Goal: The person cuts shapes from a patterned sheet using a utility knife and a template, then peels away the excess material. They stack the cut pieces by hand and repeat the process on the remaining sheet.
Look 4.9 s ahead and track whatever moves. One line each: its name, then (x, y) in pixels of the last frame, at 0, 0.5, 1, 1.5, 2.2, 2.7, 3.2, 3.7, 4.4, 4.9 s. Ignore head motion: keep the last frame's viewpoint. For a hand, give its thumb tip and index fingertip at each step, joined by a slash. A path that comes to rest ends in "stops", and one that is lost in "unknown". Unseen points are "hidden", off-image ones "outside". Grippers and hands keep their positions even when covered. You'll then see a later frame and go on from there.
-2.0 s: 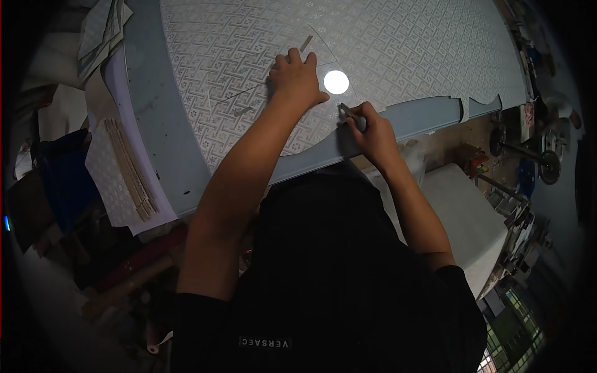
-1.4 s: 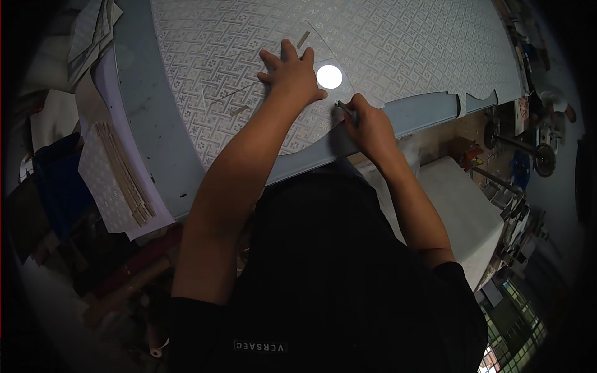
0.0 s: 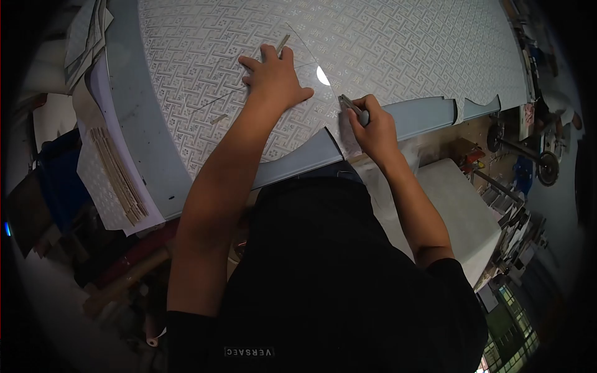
grey utility knife: (354, 109) (351, 106) (350, 106) (300, 25) (299, 12) (276, 18) (249, 36) (240, 42) (204, 46) (186, 50)
left hand: (305, 93)/(284, 48) (311, 92)/(286, 43) (309, 91)/(285, 42) (308, 90)/(284, 42) (307, 92)/(286, 42) (305, 91)/(286, 43) (278, 83)/(249, 57) (256, 79)/(204, 74) stops
right hand: (348, 111)/(357, 105) (347, 110)/(355, 101) (346, 108)/(353, 100) (298, 30)/(305, 22) (298, 17)/(298, 8) (281, 28)/(275, 21) (254, 41)/(247, 35) (245, 49)/(237, 43) unknown

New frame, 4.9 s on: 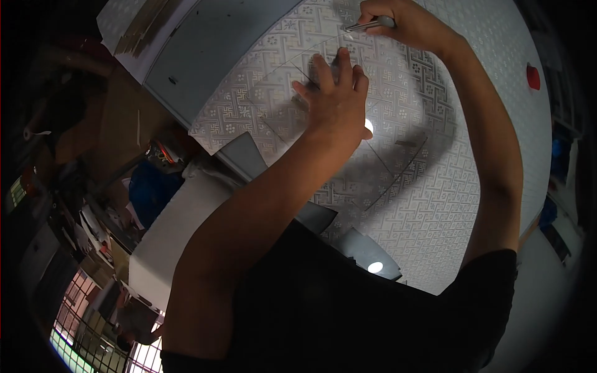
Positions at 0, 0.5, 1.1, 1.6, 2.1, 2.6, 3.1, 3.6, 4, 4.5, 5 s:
grey utility knife: (371, 24) (338, 32) (308, 60) (267, 104) (268, 107) (269, 104) (266, 108) (258, 99) (452, 147) (373, 226) (369, 224)
left hand: (365, 131)/(355, 69) (362, 127)/(354, 69) (359, 106)/(358, 69) (359, 112)/(356, 75) (361, 128)/(354, 79) (364, 128)/(355, 74) (363, 130)/(356, 77) (360, 133)/(353, 85) (354, 149)/(356, 118) (342, 180)/(361, 119) (341, 178)/(358, 115)
right hand: (387, 21)/(389, 13) (367, 18)/(365, 10) unknown

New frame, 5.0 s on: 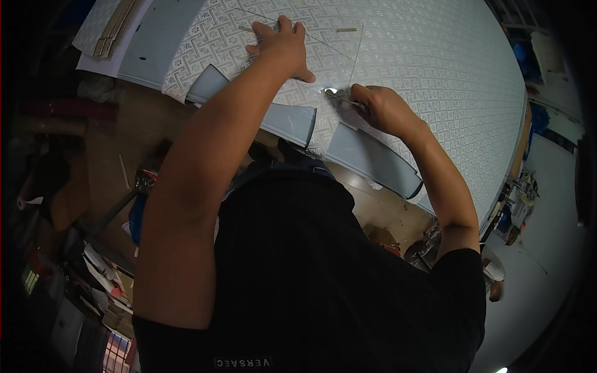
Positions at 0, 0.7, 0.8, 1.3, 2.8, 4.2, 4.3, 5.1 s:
grey utility knife: (349, 101) (342, 97) (346, 99) (335, 96) (253, 60) (222, 42) (222, 42) (237, 46)
left hand: (305, 77)/(295, 23) (305, 78)/(295, 24) (305, 77)/(295, 24) (298, 72)/(294, 24) (248, 47)/(254, 11) (215, 33)/(245, 7) (215, 32)/(246, 6) (224, 29)/(234, 7)
right hand: (356, 107)/(357, 99) (338, 103)/(343, 96) (337, 102)/(343, 95) (334, 103)/(337, 94) (260, 65)/(257, 57) (222, 48)/(223, 37) (221, 47)/(221, 36) (233, 54)/(231, 42)

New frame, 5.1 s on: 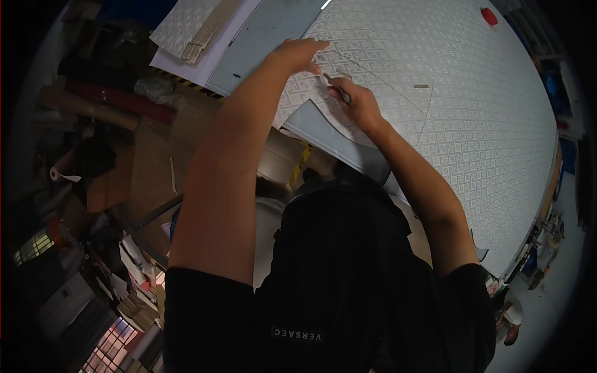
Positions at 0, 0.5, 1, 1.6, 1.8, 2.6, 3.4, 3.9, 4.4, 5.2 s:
grey utility knife: (338, 89) (450, 140) (462, 158) (464, 160) (464, 159) (480, 198) stops
clear plastic template: (378, 86) (448, 118) (460, 134) (464, 136) (463, 135) (452, 158) (456, 150) stops
cut patterned sheet piece: (378, 86) (378, 86) (382, 89) (396, 81) (352, 58) outside stops
left hand: (320, 67)/(328, 48) (337, 72)/(326, 52) (349, 65)/(333, 47) (340, 62)/(329, 48) (290, 45)/(279, 30) (444, 186)/(453, 157) (433, 163)/(437, 141) (431, 165)/(434, 149) stops
right hand: (333, 95)/(333, 84) (442, 142)/(450, 130) (454, 158)/(462, 149) (457, 160)/(466, 152) (457, 161)/(466, 152) (471, 198)/(474, 193) (465, 196)/(478, 190) (465, 198)/(471, 196) stops

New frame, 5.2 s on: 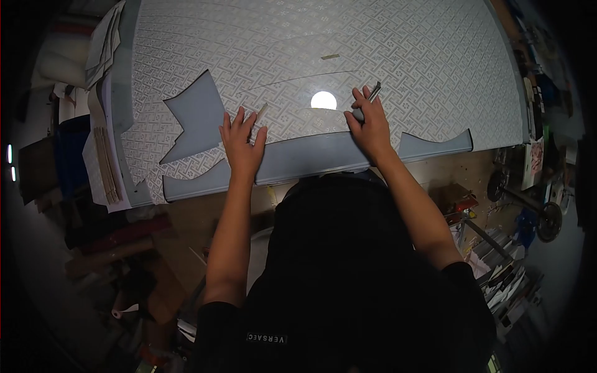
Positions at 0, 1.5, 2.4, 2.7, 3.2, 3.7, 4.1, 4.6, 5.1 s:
grey utility knife: (368, 101) (367, 100) (366, 100) (367, 100) (367, 99) (401, 125) (381, 124) (373, 124) (372, 123)
left hand: (265, 129)/(255, 114) (264, 129)/(254, 115) (263, 129)/(254, 115) (264, 129)/(255, 115) (263, 129)/(254, 115) (264, 126)/(255, 114) (333, 87)/(330, 61) (349, 95)/(345, 50) (349, 96)/(346, 50)
right hand: (348, 113)/(356, 108) (348, 113)/(355, 107) (348, 114)/(353, 99) (348, 114)/(354, 102) (348, 114)/(354, 105) (388, 119)/(396, 115) (375, 125)/(383, 121) (367, 125)/(376, 123) (366, 124)/(376, 120)

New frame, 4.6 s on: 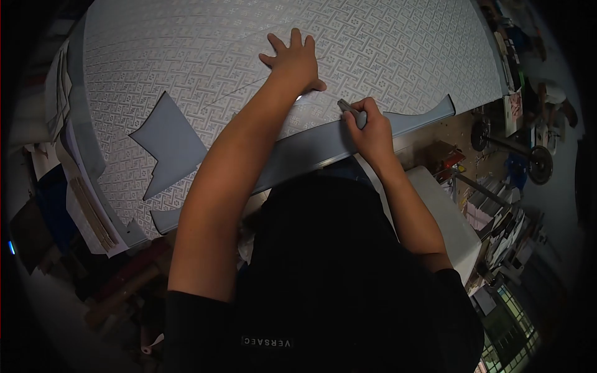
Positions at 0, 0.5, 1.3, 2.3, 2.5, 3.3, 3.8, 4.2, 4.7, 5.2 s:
grey utility knife: (353, 112) (351, 111) (333, 23) (326, 8) (320, 10) (316, 19) (309, 17) (313, 18) (308, 7) (303, 8)
left hand: (320, 85)/(307, 38) (320, 85)/(308, 37) (317, 85)/(307, 36) (311, 86)/(309, 30) (310, 85)/(311, 29) (315, 86)/(309, 29) (313, 86)/(300, 41) (312, 86)/(299, 31) stops
right hand: (346, 114)/(355, 109) (345, 113)/(355, 107) (328, 28)/(336, 20) (329, 13)/(327, 5) (321, 16)/(320, 8) (311, 22)/(317, 17) (303, 20)/(310, 13) (308, 19)/(314, 12) (309, 12)/(307, 4) (305, 14)/(301, 6)

